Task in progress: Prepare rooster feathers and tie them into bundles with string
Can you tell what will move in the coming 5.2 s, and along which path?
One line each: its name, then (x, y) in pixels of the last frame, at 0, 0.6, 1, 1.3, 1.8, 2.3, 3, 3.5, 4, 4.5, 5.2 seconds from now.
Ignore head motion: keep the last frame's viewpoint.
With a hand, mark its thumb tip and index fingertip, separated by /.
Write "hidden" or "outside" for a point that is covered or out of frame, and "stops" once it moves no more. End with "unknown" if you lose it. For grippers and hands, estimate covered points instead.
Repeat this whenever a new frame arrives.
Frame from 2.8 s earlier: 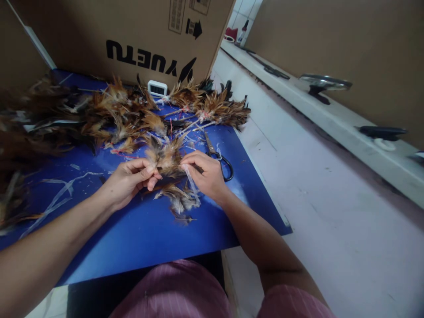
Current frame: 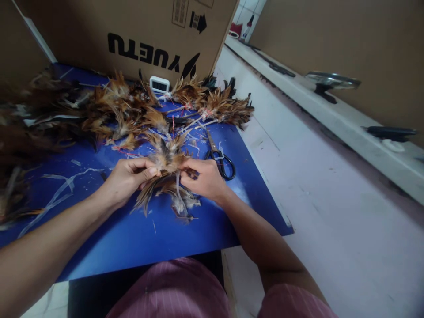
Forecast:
short white plastic string: (178, 184) (180, 185) (179, 189) (178, 190) (175, 175) (173, 182) (176, 186) (177, 184) (175, 189) (177, 182) (166, 186)
right hand: (186, 172)/(179, 172) (187, 172)/(182, 171) (180, 174)/(180, 173) (178, 181)/(182, 176) (186, 178)/(195, 175) (178, 178)/(182, 177) (181, 183)/(187, 178) (180, 180)/(185, 174) (181, 184)/(186, 182) (182, 177)/(186, 173) (174, 184)/(177, 179)

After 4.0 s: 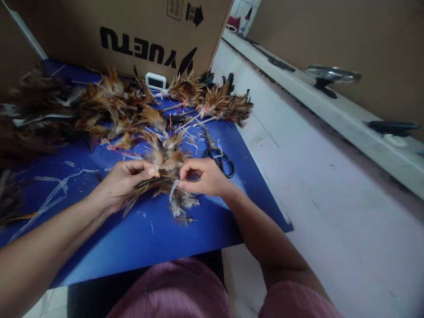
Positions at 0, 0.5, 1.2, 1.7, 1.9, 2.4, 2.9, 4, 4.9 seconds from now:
short white plastic string: (173, 189) (175, 182) (164, 186) (185, 194) (192, 192) (197, 196) (204, 177) (207, 184) (206, 186)
left hand: (162, 173)/(156, 176) (157, 167)/(150, 170) (161, 172)/(155, 182) (159, 170)/(152, 178) (161, 172)/(152, 182) (162, 174)/(152, 186) (162, 173)/(151, 183) (164, 175)/(158, 181) (165, 178)/(152, 190)
right hand: (179, 184)/(184, 182) (180, 177)/(184, 173) (171, 184)/(175, 179) (175, 186)/(183, 178) (171, 188)/(174, 178) (172, 189)/(176, 188) (177, 184)/(184, 183) (174, 178)/(177, 176) (173, 192)/(181, 190)

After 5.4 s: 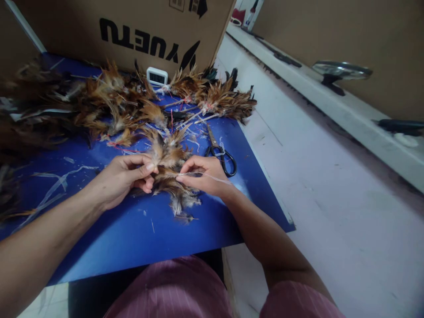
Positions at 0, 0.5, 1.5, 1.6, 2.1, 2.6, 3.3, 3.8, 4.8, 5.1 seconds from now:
small bunch of brown rooster feathers: (168, 158) (170, 169) (168, 165) (168, 165) (168, 166) (170, 168) (170, 168) (169, 165) stops
short white plastic string: (206, 176) (209, 170) (201, 180) (204, 184) (201, 190) (204, 183) (204, 185) (203, 183) (206, 179) (206, 174)
right hand: (177, 178)/(182, 176) (171, 176)/(183, 172) (173, 185)/(179, 183) (172, 186)/(176, 183) (173, 185)/(175, 184) (170, 185)/(173, 180) (170, 195)/(180, 190) (172, 188)/(179, 184) (178, 181)/(184, 180) (180, 180)/(187, 177)

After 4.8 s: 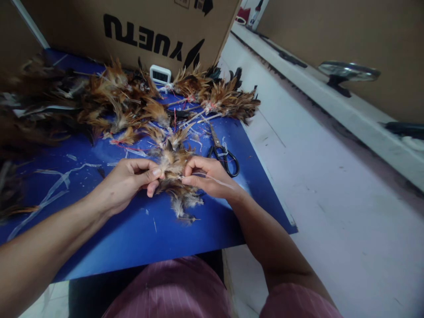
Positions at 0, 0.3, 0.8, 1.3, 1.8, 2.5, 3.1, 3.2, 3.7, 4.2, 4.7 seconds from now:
small bunch of brown rooster feathers: (172, 164) (172, 163) (171, 161) (169, 158) (170, 162) (171, 160) (175, 165) (175, 166) (170, 155) (175, 165) (170, 154)
short white plastic string: (210, 179) (210, 174) (186, 173) (184, 168) (184, 170) (190, 164) (192, 161) (192, 162) (200, 155) (192, 162) (194, 153)
left hand: (167, 173)/(161, 181) (168, 172)/(158, 182) (168, 171)/(158, 180) (165, 169)/(158, 175) (168, 171)/(158, 179) (164, 171)/(158, 177) (167, 172)/(164, 179) (169, 174)/(165, 182) (159, 166)/(155, 169) (170, 173)/(166, 181) (161, 169)/(158, 171)
right hand: (182, 180)/(188, 179) (183, 179)/(190, 177) (184, 173)/(187, 176) (187, 169)/(187, 168) (185, 170)/(185, 176) (189, 169)/(190, 171) (189, 166)/(190, 168) (188, 167)/(190, 168) (200, 157)/(203, 161) (186, 167)/(190, 169) (200, 157)/(203, 160)

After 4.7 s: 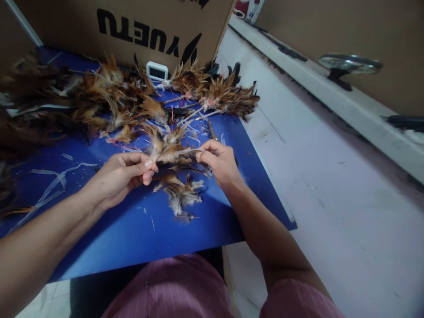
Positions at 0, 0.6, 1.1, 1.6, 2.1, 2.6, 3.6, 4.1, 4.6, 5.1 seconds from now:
small bunch of brown rooster feathers: (166, 152) (169, 155) (167, 151) (156, 141) (156, 143) (161, 146) (187, 182) (193, 182) stops
short white plastic string: (191, 151) (188, 154) (200, 141) (236, 127) (229, 135) stops
left hand: (158, 168)/(155, 170) (159, 171)/(157, 173) (157, 166)/(151, 169) (152, 155)/(147, 156) (151, 158)/(147, 160) (154, 159)/(151, 161) (171, 179)/(174, 188) (183, 181)/(190, 183) (172, 180)/(183, 180) (175, 186)/(185, 186)
right hand: (197, 154)/(200, 158) (186, 155)/(183, 158) (203, 143)/(200, 141) (236, 126)/(233, 129) (225, 145)/(221, 145) (210, 163)/(207, 166) (202, 155)/(194, 155) (195, 162)/(188, 164) (196, 175)/(195, 182) (196, 178)/(200, 185)

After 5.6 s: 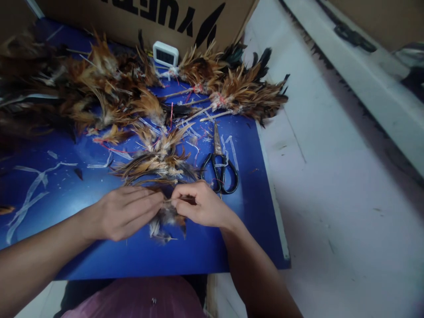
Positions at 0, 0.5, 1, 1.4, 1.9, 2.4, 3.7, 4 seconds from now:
small bunch of brown rooster feathers: (170, 210) (160, 179) (161, 184) (165, 184) (165, 182) (150, 161) hidden hidden
long white plastic string: (27, 199) (27, 199) (27, 199) (27, 199) (27, 199) (27, 199) outside (30, 179)
left hand: (150, 210)/(165, 210) (151, 189)/(149, 201) (153, 192)/(150, 205) (155, 192)/(154, 203) (155, 192)/(156, 199) (143, 171)/(145, 173) unknown
right hand: (176, 204)/(176, 210) (185, 181)/(180, 176) (160, 190)/(161, 192) (162, 191)/(163, 201) (160, 193)/(166, 200) (171, 189)/(170, 174) outside (13, 177)/(10, 169)

